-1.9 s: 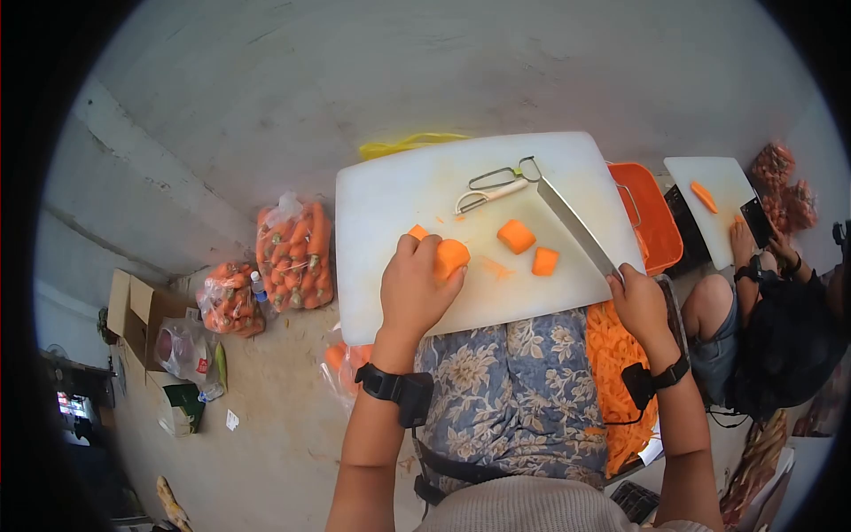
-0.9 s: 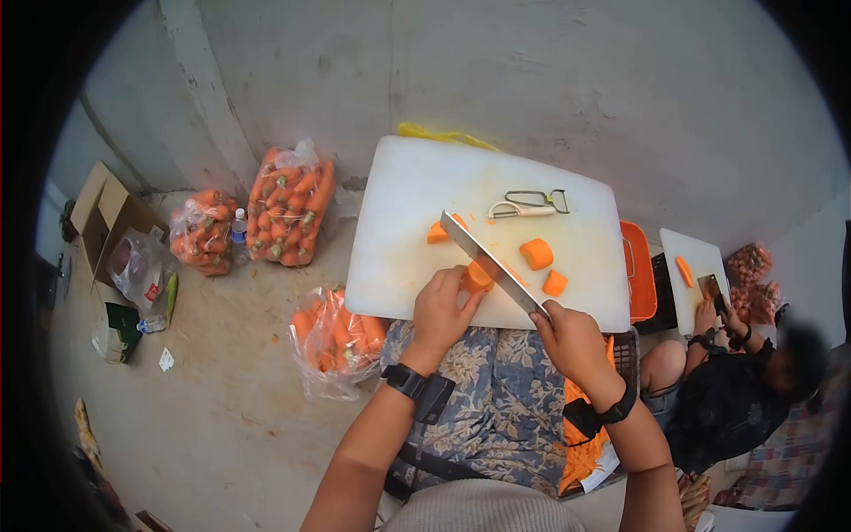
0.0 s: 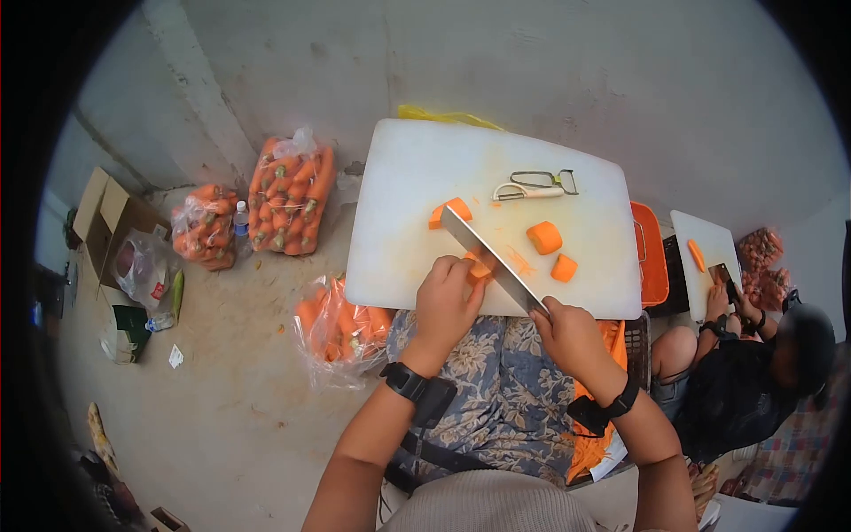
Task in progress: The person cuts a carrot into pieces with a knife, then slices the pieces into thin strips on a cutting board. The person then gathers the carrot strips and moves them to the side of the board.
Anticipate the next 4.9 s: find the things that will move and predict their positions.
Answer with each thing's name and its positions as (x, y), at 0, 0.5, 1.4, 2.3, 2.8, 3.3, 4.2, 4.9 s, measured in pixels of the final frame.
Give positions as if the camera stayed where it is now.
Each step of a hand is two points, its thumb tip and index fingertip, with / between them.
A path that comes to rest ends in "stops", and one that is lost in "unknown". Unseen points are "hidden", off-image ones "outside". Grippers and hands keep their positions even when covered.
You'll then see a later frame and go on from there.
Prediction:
steel cleaver: (493, 259) (489, 261) (501, 260) (625, 238) (624, 239) (620, 237) (612, 236) (493, 232)
thick carrot chunk: (479, 265) (479, 253) (471, 276) (532, 222) (538, 213) stops
half-round carrot chunk: hidden hidden hidden hidden (473, 277) (518, 223) (511, 219) (511, 219)
tapered carrot piece: (449, 213) (449, 213) (449, 213) (449, 213) (449, 213) (449, 213) (461, 250) (472, 255)
left hand: (481, 284)/(469, 264) (477, 276)/(460, 255) (476, 286)/(454, 265) (520, 238)/(508, 207) (479, 289)/(465, 261) (510, 238)/(507, 215) (466, 263)/(456, 232) (470, 266)/(459, 247)
right hand: (533, 315)/(545, 318) (535, 316)/(548, 321) (540, 314)/(548, 317) (633, 287)/(636, 291) (631, 287)/(635, 291) (630, 286)/(635, 290) (622, 285)/(630, 292) (538, 294)/(551, 300)

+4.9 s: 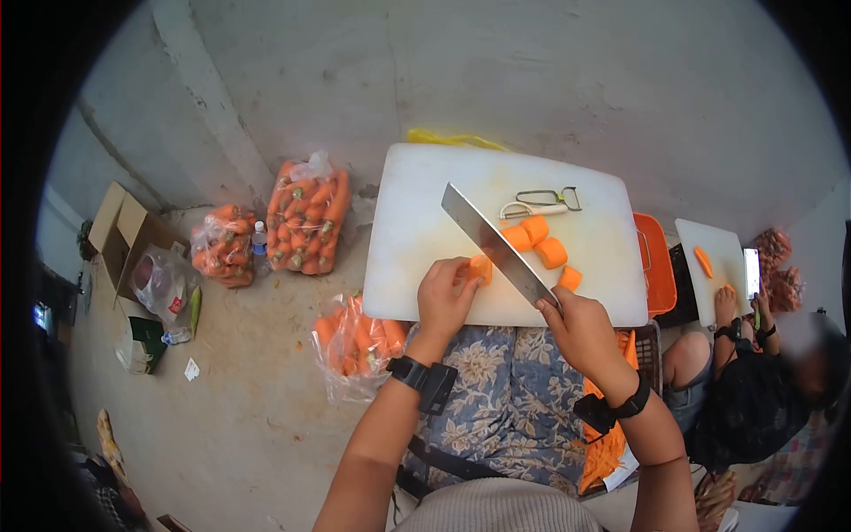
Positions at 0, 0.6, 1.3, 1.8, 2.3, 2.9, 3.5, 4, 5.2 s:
steel cleaver: (497, 246) (493, 254) (509, 265) (499, 258) (510, 259) (536, 257) (501, 275) (507, 298) (500, 305)
tapered carrot piece: (480, 269) (478, 270) (489, 270) (487, 260) (479, 275) (475, 280) (516, 290) (512, 285) (509, 286)
left hand: (479, 280)/(467, 262) (477, 279)/(465, 264) (489, 283)/(482, 267) (487, 270)/(479, 252) (486, 280)/(468, 261) (477, 288)/(468, 271) (516, 307)/(515, 293) (506, 316)/(509, 300) (501, 320)/(507, 307)
right hand: (542, 302)/(555, 307) (535, 306)/(549, 310) (541, 317)/(553, 324) (536, 312)/(548, 318) (551, 305)/(560, 308) (569, 304)/(580, 309) (558, 310)/(566, 306) (581, 325)/(579, 314) (582, 321)/(573, 303)

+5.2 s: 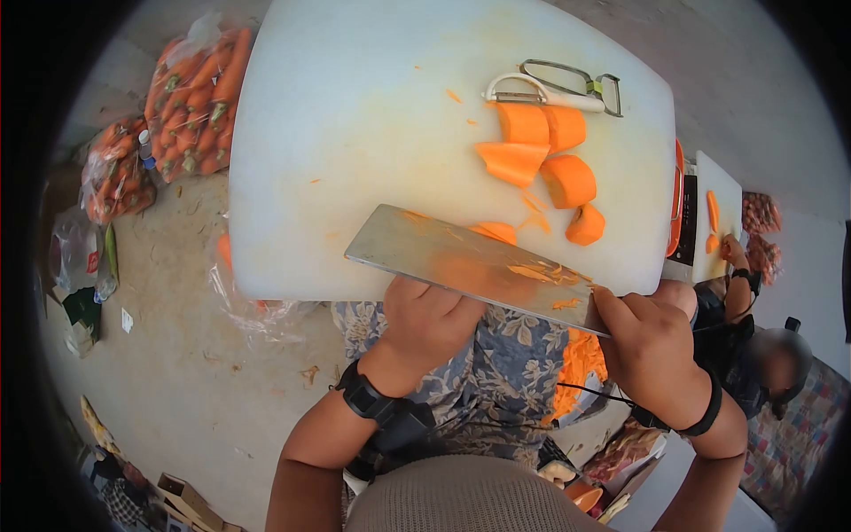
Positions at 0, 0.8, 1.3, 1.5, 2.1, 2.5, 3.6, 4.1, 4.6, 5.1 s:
steel cleaver: (473, 266) (467, 259) (446, 247) (468, 272) (473, 275) (472, 278) (456, 239) (424, 217) (445, 259) (443, 262)
left hand: (473, 292)/(487, 275) (473, 291)/(485, 281) (473, 285)/(485, 267) (468, 290)/(484, 271) (472, 296)/(489, 276) (478, 297)/(496, 279) (486, 270)/(492, 261) (487, 265)/(488, 249) (474, 283)/(487, 264) (477, 285)/(489, 275)
right hand: (605, 328)/(602, 304) (598, 324)/(597, 306) (580, 314)/(579, 300) (602, 334)/(603, 329) (606, 334)/(605, 324) (607, 337)/(598, 303) (582, 307)/(584, 295) (544, 281)/(555, 278) (575, 325)/(580, 317) (582, 325)/(585, 313)

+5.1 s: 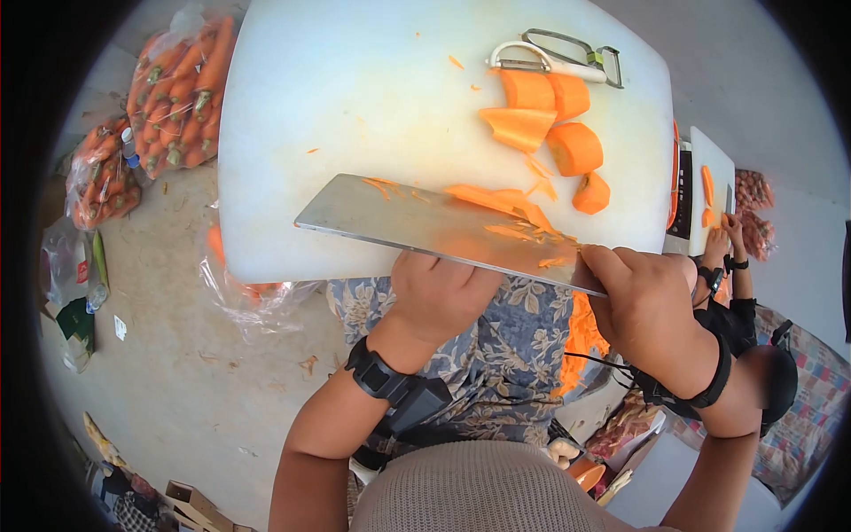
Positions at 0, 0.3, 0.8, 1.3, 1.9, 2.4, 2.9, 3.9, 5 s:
steel cleaver: (449, 230) (444, 228) (388, 215) (450, 239) (453, 238) (409, 230) (398, 225) (438, 236) (402, 231)
right hand: (595, 290)/(598, 277) (593, 287)/(594, 266) (537, 256)/(541, 245) (605, 309)/(591, 267) (605, 287)/(607, 279) (562, 257)/(560, 243) (555, 260)/(557, 252) (591, 283)/(591, 271) (556, 264)/(558, 256)

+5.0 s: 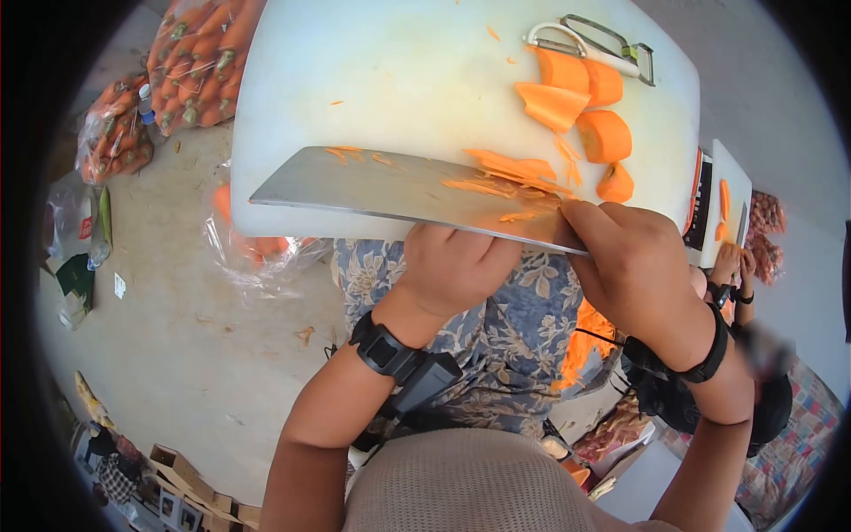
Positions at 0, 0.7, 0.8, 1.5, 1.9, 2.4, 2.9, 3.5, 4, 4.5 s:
steel cleaver: (420, 193) (469, 204) (470, 204) (473, 207) (470, 198) (457, 170) (446, 174) (480, 202) (483, 196) (459, 175)
left hand: (500, 227)/(512, 220) (498, 228)/(515, 216) (498, 230)/(515, 217) (498, 231)/(511, 224) (501, 227)/(510, 224) (512, 208)/(519, 203) (510, 217)/(520, 206) (496, 228)/(509, 216) (496, 233)/(509, 216) (502, 220)/(512, 205)
right hand: (576, 244)/(580, 235) (612, 278)/(617, 266) (611, 279)/(615, 268) (613, 270)/(617, 258) (609, 262)/(611, 249) (580, 227)/(590, 220) (570, 238)/(579, 232) (605, 276)/(615, 270) (604, 272)/(612, 260) (579, 246)/(581, 227)

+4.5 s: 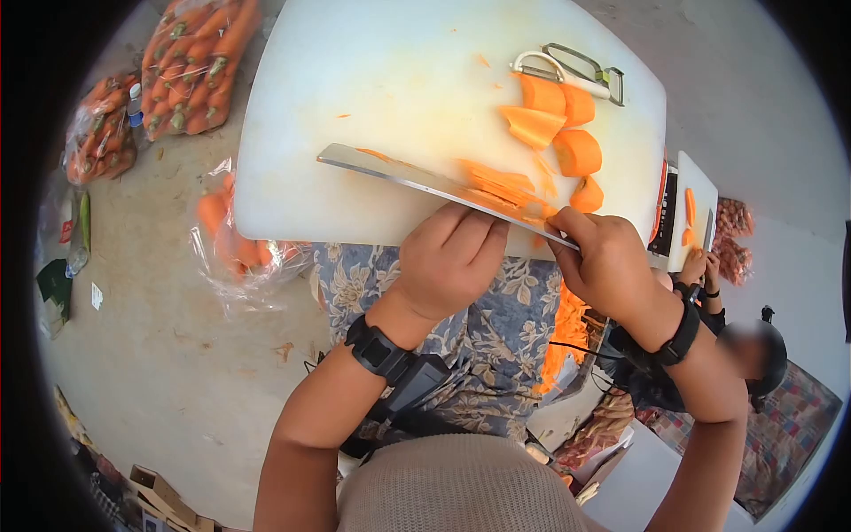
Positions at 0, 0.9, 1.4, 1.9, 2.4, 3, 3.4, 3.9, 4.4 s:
steel cleaver: (449, 189) (464, 197) (478, 197) (482, 194) (449, 190) (446, 184) (474, 187) (466, 184) (444, 179)
right hand: (558, 252)/(560, 235) (571, 268)/(580, 260) (576, 263)/(586, 256) (576, 261)/(588, 256) (553, 244)/(557, 233) (552, 246)/(565, 237) (562, 256)/(580, 254) (559, 251)/(576, 246) (536, 239)/(550, 233)

